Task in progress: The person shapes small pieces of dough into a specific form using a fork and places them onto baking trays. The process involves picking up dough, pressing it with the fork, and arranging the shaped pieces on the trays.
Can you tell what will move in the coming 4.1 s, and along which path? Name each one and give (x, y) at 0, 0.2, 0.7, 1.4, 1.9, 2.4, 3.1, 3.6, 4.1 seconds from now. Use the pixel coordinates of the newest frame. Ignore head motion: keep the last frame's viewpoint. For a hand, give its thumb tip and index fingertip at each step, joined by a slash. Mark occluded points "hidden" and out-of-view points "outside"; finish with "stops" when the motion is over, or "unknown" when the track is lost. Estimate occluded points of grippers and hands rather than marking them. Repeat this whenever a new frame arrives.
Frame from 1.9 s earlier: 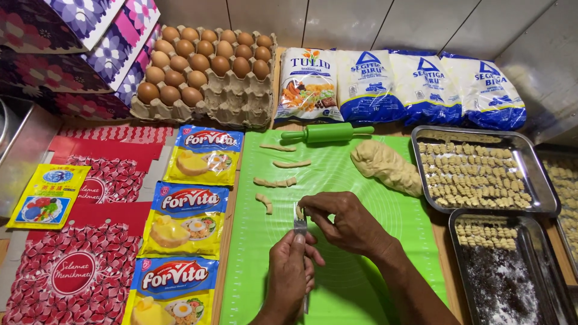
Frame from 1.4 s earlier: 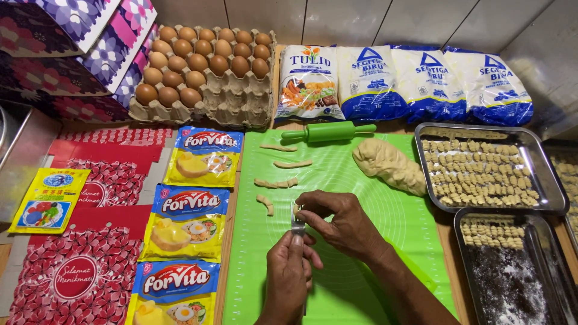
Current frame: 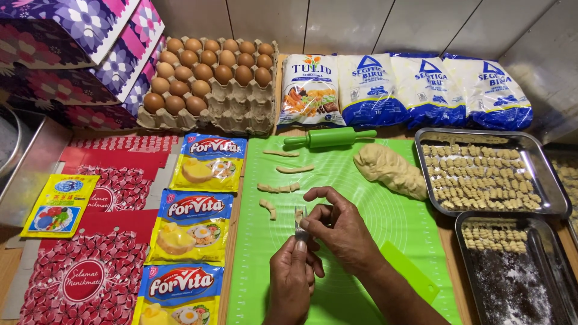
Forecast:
metal fork: (302, 244) (303, 243) (305, 243) (307, 244) (321, 224) (337, 205) stops
small dough piece: (300, 218) (302, 219) (304, 217) (306, 215) (320, 201) (340, 181) (339, 186) stops
left hand: (303, 240)/(318, 248) (305, 242)/(320, 249) (305, 242)/(320, 252) (308, 242)/(323, 250) (322, 221)/(335, 232) (337, 201)/(349, 215) (337, 204)/(351, 219) stops
right hand: (300, 223)/(302, 203) (304, 222)/(305, 200) (310, 219)/(306, 202) (304, 220)/(307, 201) (328, 193)/(325, 190) (341, 174)/(344, 193) (340, 177)/(342, 195) (347, 171)/(350, 196) (348, 172)/(349, 194)

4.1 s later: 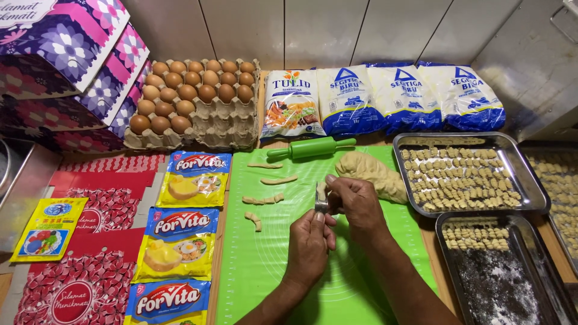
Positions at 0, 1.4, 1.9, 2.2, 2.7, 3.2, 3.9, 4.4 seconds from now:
right hand: (326, 179)/(328, 200) (325, 183)/(320, 193) (325, 179)/(327, 196) (327, 184)/(327, 195) (326, 184)/(327, 195) (326, 186)/(325, 193) (326, 185)/(325, 195) (324, 193)/(328, 201)

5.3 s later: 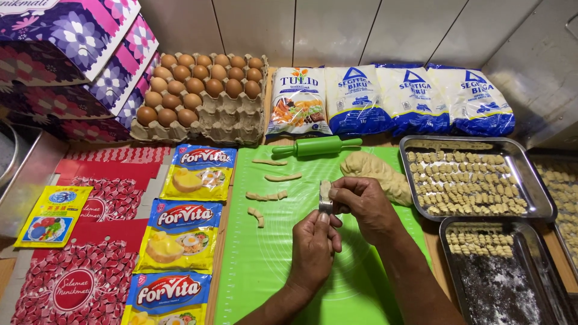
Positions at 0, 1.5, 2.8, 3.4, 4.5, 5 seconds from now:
metal fork: (325, 215) (321, 214) (324, 216) (326, 217) (325, 227) (329, 215)
small dough piece: (325, 191) (321, 191) (323, 192) (325, 191) (327, 193) (328, 172)
left hand: (324, 212)/(338, 227) (321, 211)/(336, 226) (324, 216)/(338, 230) (325, 217)/(341, 232) (326, 228)/(341, 242) (330, 217)/(349, 233)
right hand: (328, 193)/(329, 200) (324, 200)/(326, 201) (325, 190)/(327, 208) (324, 195)/(329, 210) (331, 185)/(338, 213) (327, 168)/(335, 199)

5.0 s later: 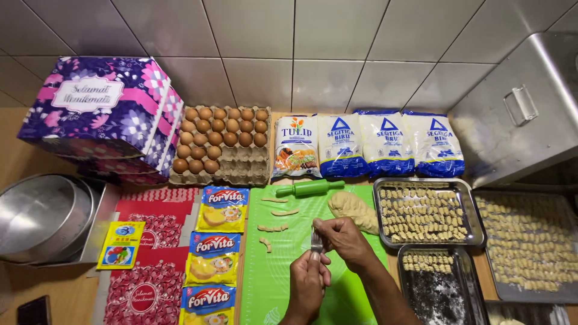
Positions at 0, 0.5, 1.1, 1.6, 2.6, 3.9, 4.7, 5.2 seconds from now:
metal fork: (316, 252) (305, 225) (318, 256) (310, 269) (306, 265) (291, 264) (361, 278) (380, 284)
small dough piece: (315, 226) (303, 195) (317, 227) (310, 241) hidden hidden (384, 267) (460, 286)
left hand: (317, 254)/(329, 265) (305, 228)/(318, 240) (318, 255)/(331, 267) (311, 268)/(321, 280) (305, 263)/(315, 272) (290, 261)/(300, 266) (362, 278)/(370, 280) (380, 285)/(389, 289)
right hand: (315, 223)/(320, 244) (310, 197)/(311, 215) (317, 230)/(322, 244) (309, 240)/(316, 258) (317, 241)/(315, 251) (297, 245)/(299, 248) (383, 271)/(385, 271) (459, 290)/(462, 288)

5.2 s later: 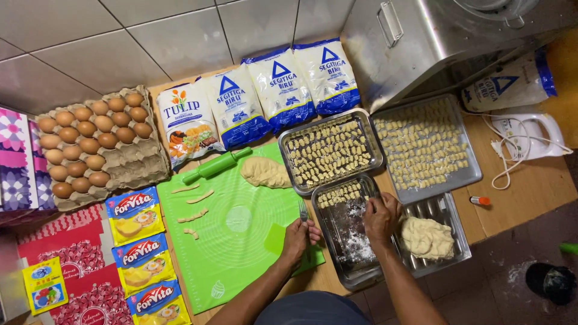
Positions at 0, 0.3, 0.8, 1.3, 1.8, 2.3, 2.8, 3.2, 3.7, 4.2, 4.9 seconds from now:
metal fork: (304, 222) (310, 221) (347, 224) (346, 221) (348, 221) (346, 221) (346, 221) (345, 222) (316, 223) (245, 258) (215, 267)
left hand: (305, 222)/(312, 223) (313, 219)/(319, 226) (348, 219)/(355, 224) (347, 220)/(354, 224) (349, 220)/(356, 223) (348, 221)/(355, 224) (348, 221)/(355, 225) (346, 223)/(353, 226) (319, 222)/(325, 224) (244, 251)/(250, 250) (216, 263)/(220, 258)
right hand: (367, 204)/(369, 202) (366, 198)/(366, 196) (365, 196)/(366, 193) (365, 195)/(365, 194) (368, 193)/(367, 193) (369, 193)/(368, 192) (371, 192)/(369, 189) (372, 192)/(371, 190) (331, 195)/(327, 192) (239, 226)/(234, 222) (204, 235)/(209, 240)

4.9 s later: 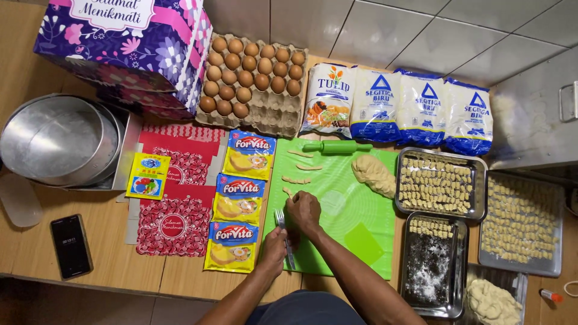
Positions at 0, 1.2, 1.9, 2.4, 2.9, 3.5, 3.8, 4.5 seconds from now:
metal fork: (284, 234) (292, 225) (319, 218) (334, 209) (350, 173) (360, 171) (357, 174) (353, 170)
small dough piece: (292, 195) (295, 203) hidden hidden (359, 161) (372, 158) (366, 162) (357, 157)
left hand: (286, 230)/(291, 228) (294, 222)/(300, 221) (320, 214)/(329, 214) (337, 210)/(344, 214) (351, 178)/(360, 180) (361, 174)/(370, 178) (356, 177)/(367, 177) (352, 173)/(363, 177)
right hand: (291, 201)/(294, 207) (294, 203)/(297, 207) (325, 201)/(322, 201) (340, 195)/(339, 198) (360, 163)/(360, 162) (364, 162)/(363, 166) (359, 164)/(358, 168) (351, 157)/(351, 163)

